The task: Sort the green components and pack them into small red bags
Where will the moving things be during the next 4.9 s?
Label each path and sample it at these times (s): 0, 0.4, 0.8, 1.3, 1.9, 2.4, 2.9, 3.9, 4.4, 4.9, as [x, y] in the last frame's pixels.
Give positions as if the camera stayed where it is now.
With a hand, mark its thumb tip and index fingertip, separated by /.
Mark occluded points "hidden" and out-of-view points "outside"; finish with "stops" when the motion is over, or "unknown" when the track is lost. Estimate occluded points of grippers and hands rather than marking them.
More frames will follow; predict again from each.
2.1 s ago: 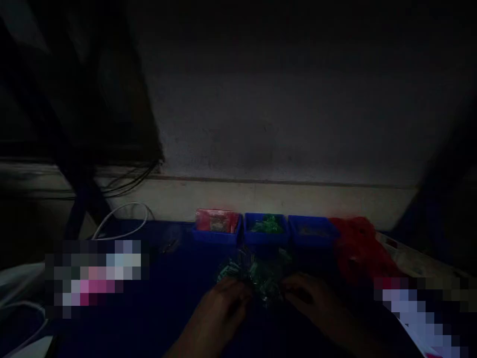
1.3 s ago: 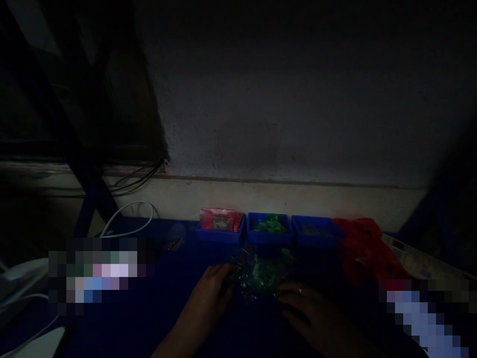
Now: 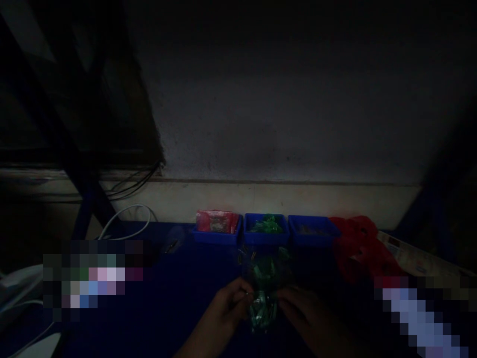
clear bag of green components: [262, 309] [266, 310] [266, 309] [267, 310] [268, 312] [269, 318] [270, 323] [268, 298] [268, 295] [273, 305]
left hand: [257, 292]/[254, 304] [263, 305]/[261, 302] [271, 315]/[274, 314] [269, 310]/[275, 320] [272, 313]/[282, 315] [279, 324]/[292, 334] [277, 322]/[283, 351] [253, 281]/[256, 296] [262, 298]/[263, 308] [267, 309]/[267, 314]
right hand: [280, 304]/[268, 296] [273, 313]/[270, 316] [276, 315]/[265, 302] [278, 317]/[268, 305] [279, 315]/[273, 299] [273, 321]/[269, 302] [275, 315]/[271, 302] [287, 292]/[277, 299] [279, 303]/[276, 308] unknown

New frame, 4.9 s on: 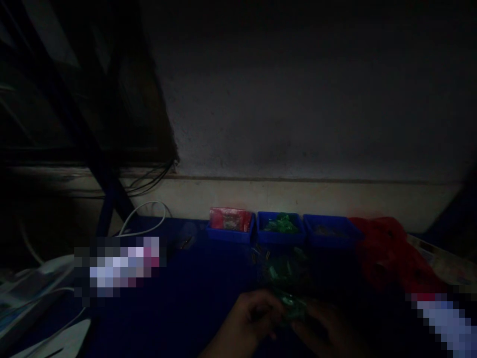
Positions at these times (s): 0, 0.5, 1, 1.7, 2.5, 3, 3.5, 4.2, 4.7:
clear bag of green components: [291, 308] [286, 299] [284, 300] [284, 290] [289, 264] [277, 222] [278, 224] stops
left hand: [286, 313]/[285, 317] [278, 300]/[273, 303] [277, 299]/[274, 297] [275, 302]/[273, 297] [263, 293]/[268, 287] [259, 306]/[275, 303] [262, 308]/[278, 309] [263, 307]/[275, 312] [261, 341]/[278, 326]

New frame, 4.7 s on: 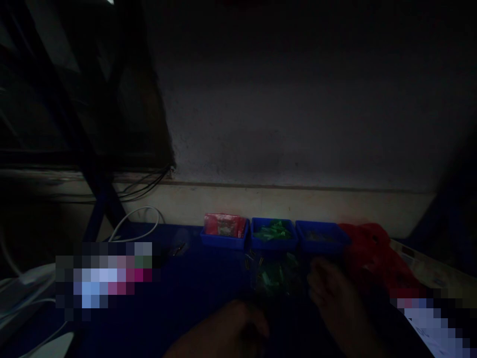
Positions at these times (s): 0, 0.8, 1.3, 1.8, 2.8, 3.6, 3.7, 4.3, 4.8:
left hand: [254, 348]/[270, 332] [256, 317]/[270, 311] [260, 318]/[280, 304] [257, 311]/[275, 294] [269, 300]/[269, 296] [271, 300]/[270, 309] [271, 300]/[269, 310] [274, 301]/[273, 311] [273, 303]/[270, 320]
right hand: [317, 262]/[320, 275] [285, 315]/[272, 301] [282, 319]/[269, 309] [282, 318]/[269, 309] [276, 303]/[278, 315] [276, 304]/[279, 319] [276, 304]/[280, 319] [275, 302]/[280, 317] [273, 302]/[274, 314]

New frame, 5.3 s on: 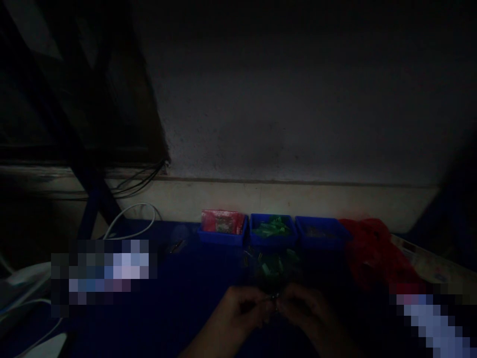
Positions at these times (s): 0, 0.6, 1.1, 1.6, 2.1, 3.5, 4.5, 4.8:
clear bag of small metal parts: [274, 301] [273, 302] [272, 296] [269, 298] [271, 295] [271, 293] stops
left hand: [275, 303]/[274, 322] [276, 302]/[275, 331] [269, 289]/[275, 309] [265, 285]/[269, 292] [269, 293]/[266, 301] [265, 290]/[268, 296] [270, 295]/[270, 304] [270, 292]/[281, 300]
right hand: [278, 299]/[281, 313] [276, 299]/[272, 309] [281, 291]/[275, 289] [282, 286]/[274, 289] [279, 294]/[274, 296] [285, 282]/[278, 288] [279, 295]/[275, 295] [277, 294]/[271, 294]

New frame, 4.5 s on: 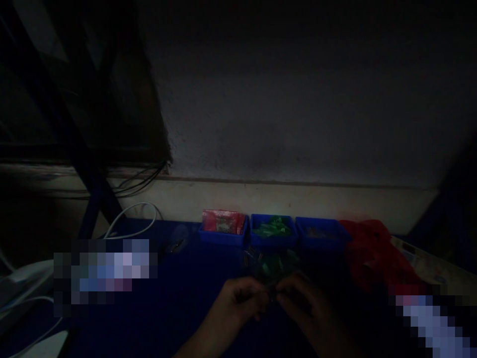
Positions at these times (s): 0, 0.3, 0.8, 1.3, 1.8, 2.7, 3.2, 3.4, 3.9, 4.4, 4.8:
clear bag of small metal parts: [272, 292] [272, 291] [271, 292] [271, 288] [271, 292] [271, 291] [272, 289] [273, 288] [271, 289] [271, 285] [274, 273]
left hand: [270, 295]/[270, 304] [270, 291]/[281, 300] [268, 292]/[269, 281] [264, 286]/[265, 292] [263, 288]/[266, 290] [262, 293]/[266, 288] [259, 289]/[262, 285] [260, 287]/[261, 284] [260, 290]/[262, 288] stops
right hand: [279, 295]/[275, 295] [277, 293]/[271, 294] [279, 286]/[274, 290] [282, 282]/[277, 291] [289, 293]/[275, 292] [285, 291]/[275, 293] [317, 301]/[315, 299] [300, 294]/[297, 285] [280, 305]/[271, 292] [282, 296]/[274, 296] [288, 282]/[281, 284]

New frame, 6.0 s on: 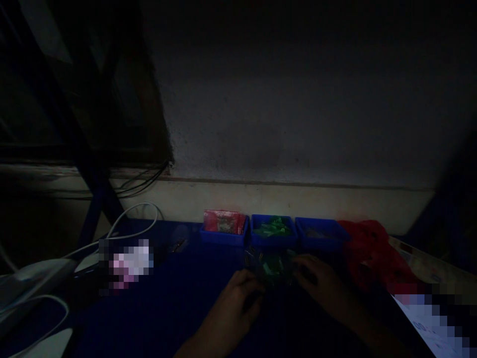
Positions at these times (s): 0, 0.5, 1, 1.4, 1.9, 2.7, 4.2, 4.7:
small clear plastic bag: hidden hidden hidden [278, 283] [277, 296] [269, 305] [277, 307] [270, 296]
left hand: [258, 299]/[271, 297] [256, 303]/[271, 295] [260, 303]/[273, 298] [259, 299]/[273, 295] [266, 296]/[269, 305] [271, 313]/[271, 316] [273, 312]/[274, 317] [275, 299]/[274, 313]
right hand: [296, 271]/[289, 262] [293, 284]/[283, 271] [295, 281]/[286, 280] [302, 265]/[293, 265] [280, 288]/[276, 286] [272, 317]/[271, 320] [282, 303]/[285, 310] [278, 297]/[281, 307]

